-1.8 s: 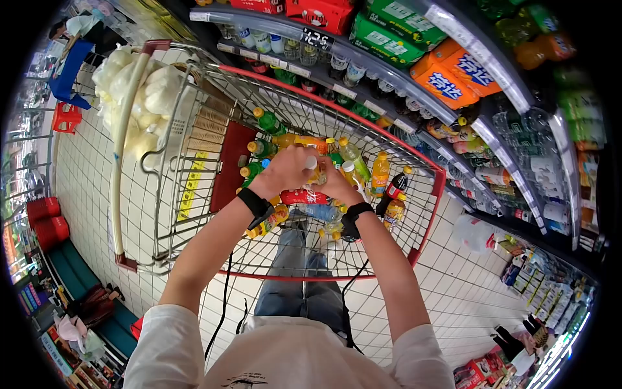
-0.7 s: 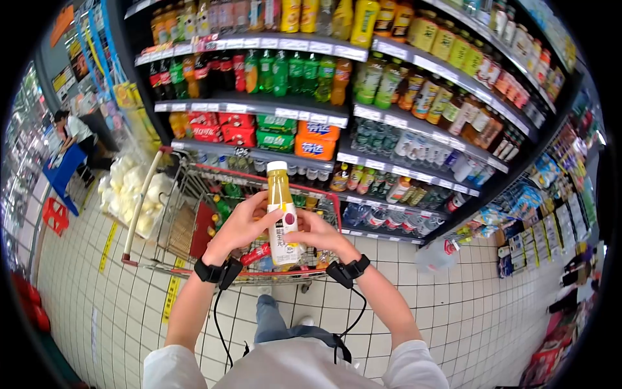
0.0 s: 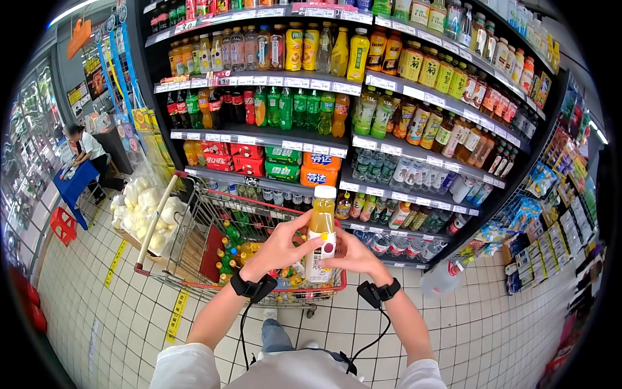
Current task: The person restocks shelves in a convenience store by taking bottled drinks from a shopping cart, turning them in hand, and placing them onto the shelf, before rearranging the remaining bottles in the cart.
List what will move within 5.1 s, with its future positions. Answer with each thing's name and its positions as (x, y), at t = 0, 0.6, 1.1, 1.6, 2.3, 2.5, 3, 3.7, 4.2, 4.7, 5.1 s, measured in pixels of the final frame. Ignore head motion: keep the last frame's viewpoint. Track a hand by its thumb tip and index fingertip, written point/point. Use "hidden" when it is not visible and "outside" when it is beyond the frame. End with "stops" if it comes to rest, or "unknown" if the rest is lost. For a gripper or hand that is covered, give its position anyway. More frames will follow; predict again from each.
white-capped yellow juice bottle: (321, 235) (337, 228) (325, 227) (280, 223) (274, 261) stops
white-capped yellow juice bottle: (286, 251) (286, 251) (286, 251) (286, 251) (286, 251) (286, 251) (286, 251) (285, 249) (288, 249) (283, 239) (287, 235)
left hand: (319, 241)/(319, 211) (337, 247)/(329, 201) (327, 243)/(318, 203) (281, 219)/(277, 207) (273, 255)/(273, 252) (274, 255)/(273, 253) (271, 257)/(269, 254) (265, 253)/(262, 250) (260, 243)/(257, 243) (280, 246)/(271, 238) (289, 245)/(283, 230)
right hand: (320, 262)/(319, 230) (348, 207)/(350, 177) (333, 193)/(333, 181) (283, 231)/(282, 228) (276, 266)/(279, 264) (277, 265)/(280, 262) (276, 262)/(277, 262) (287, 255)/(289, 243) (287, 253)/(290, 242) (284, 244)/(287, 234) (289, 240)/(290, 227)

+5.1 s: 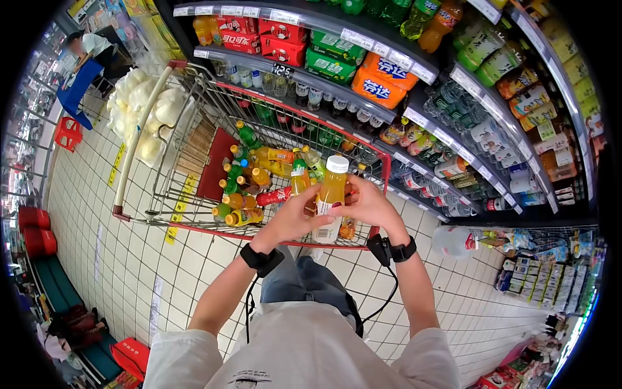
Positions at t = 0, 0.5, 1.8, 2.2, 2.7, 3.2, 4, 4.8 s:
white-capped yellow juice bottle: (300, 185) (300, 185) (300, 185) (295, 193) (295, 195) (294, 196) (293, 193) (294, 204)
white-capped yellow juice bottle: (330, 199) (374, 235) (319, 179) (312, 189) (310, 192) (309, 190) (317, 201) (325, 208)
left hand: (330, 218)/(326, 184) (373, 255)/(367, 207) (308, 176)/(301, 165) (295, 190)/(279, 180) (298, 193)/(288, 177) (296, 194)/(288, 179) (280, 179)/(268, 175) (276, 119)/(279, 120)
right hand: (333, 210)/(337, 179) (381, 201)/(378, 175) (318, 192)/(320, 176) (309, 197)/(311, 193) (310, 197)/(309, 195) (306, 193)/(308, 191) (318, 189)/(316, 192) (328, 163)/(326, 165)

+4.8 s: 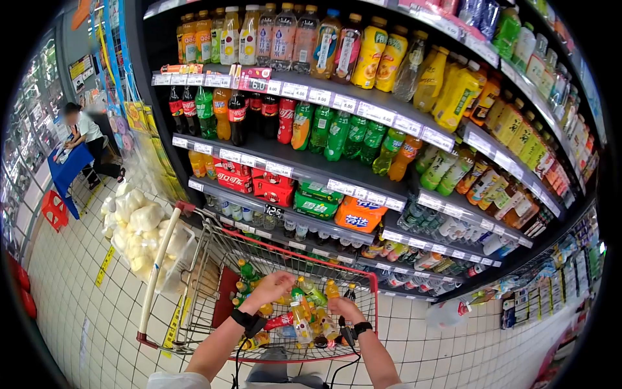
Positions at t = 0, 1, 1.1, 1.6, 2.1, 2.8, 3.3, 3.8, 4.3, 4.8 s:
left hand: (294, 281)/(295, 280) outside outside outside outside outside outside outside outside outside
right hand: (331, 298)/(328, 299) (420, 370)/(413, 366) (410, 381)/(403, 378) outside outside outside outside outside outside outside

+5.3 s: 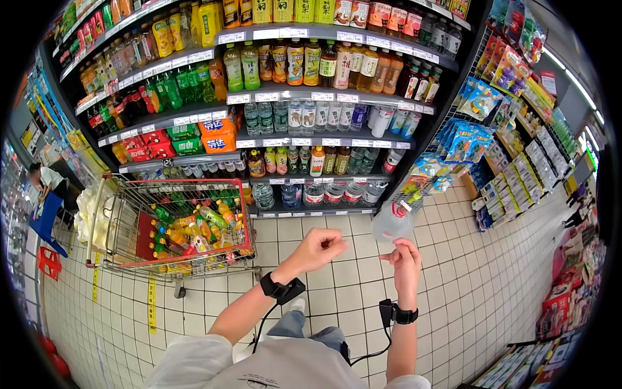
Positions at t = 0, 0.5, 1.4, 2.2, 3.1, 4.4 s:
left hand: (346, 242)/(328, 250) (355, 292)/(347, 304) (316, 355)/(319, 355) outside (161, 288)/(164, 293) (53, 197)/(54, 199)
right hand: (399, 241)/(393, 240) (413, 254)/(409, 256) (389, 293)/(391, 294) (311, 325)/(316, 325) (192, 237)/(192, 235) (68, 172)/(70, 171)

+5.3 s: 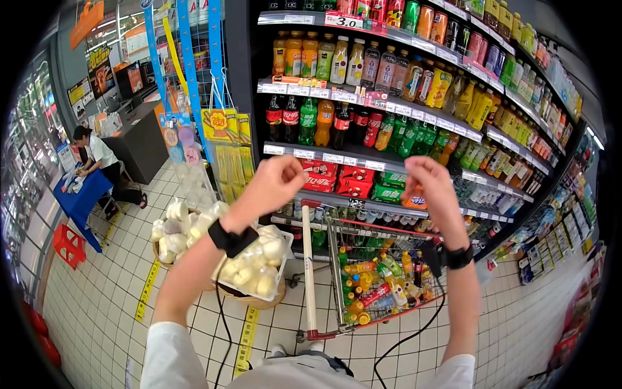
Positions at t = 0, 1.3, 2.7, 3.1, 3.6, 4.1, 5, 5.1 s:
white-capped yellow juice bottle: (339, 61) (341, 57) (326, 108) (343, 162) (341, 168) (332, 149) (350, 66) (348, 61)
left hand: (305, 173)/(298, 175) (332, 56)/(325, 48) (319, 119)/(311, 80) (334, 170)/(328, 112) (327, 181)/(324, 121) (317, 153)/(314, 102) (323, 60)/(325, 42) (327, 57)/(326, 43)
right hand: (410, 161)/(405, 163) (335, 51)/(343, 52) (304, 75)/(315, 60) (336, 114)/(339, 107) (342, 111)/(337, 115) (330, 91)/(324, 100) (337, 67)/(338, 62) (337, 64)/(339, 60)

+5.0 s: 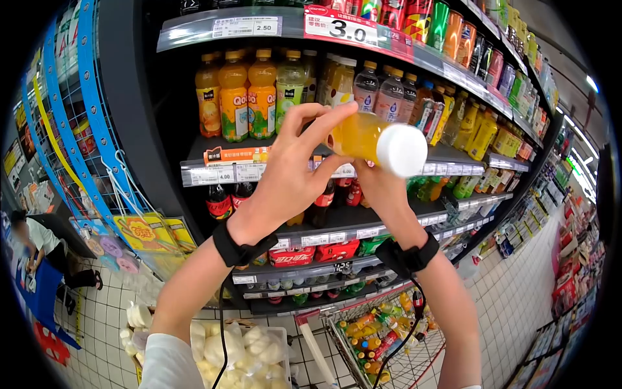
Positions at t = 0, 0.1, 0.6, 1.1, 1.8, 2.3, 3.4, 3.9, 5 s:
white-capped yellow juice bottle: (367, 137) (355, 122) (325, 90) (314, 93) (314, 90) (315, 96) stops
white-capped yellow juice bottle: (341, 86) (341, 86) (341, 86) (341, 86) (341, 86) (338, 95) (357, 105) (395, 241) (444, 388)
left hand: (340, 158)/(351, 109) (340, 140)/(338, 102) (322, 103)/(314, 94) (315, 103)/(304, 100) (317, 102)/(306, 95) (324, 110)/(319, 112) (319, 147)/(313, 138) (420, 307)/(419, 241) outside
right hand: (355, 154)/(354, 140) (346, 139)/(347, 128) (327, 118)/(331, 114) (317, 122)/(328, 123) (322, 117)/(335, 115) (338, 70)/(356, 70) (367, 96)/(378, 79) (454, 287)/(463, 230) unknown

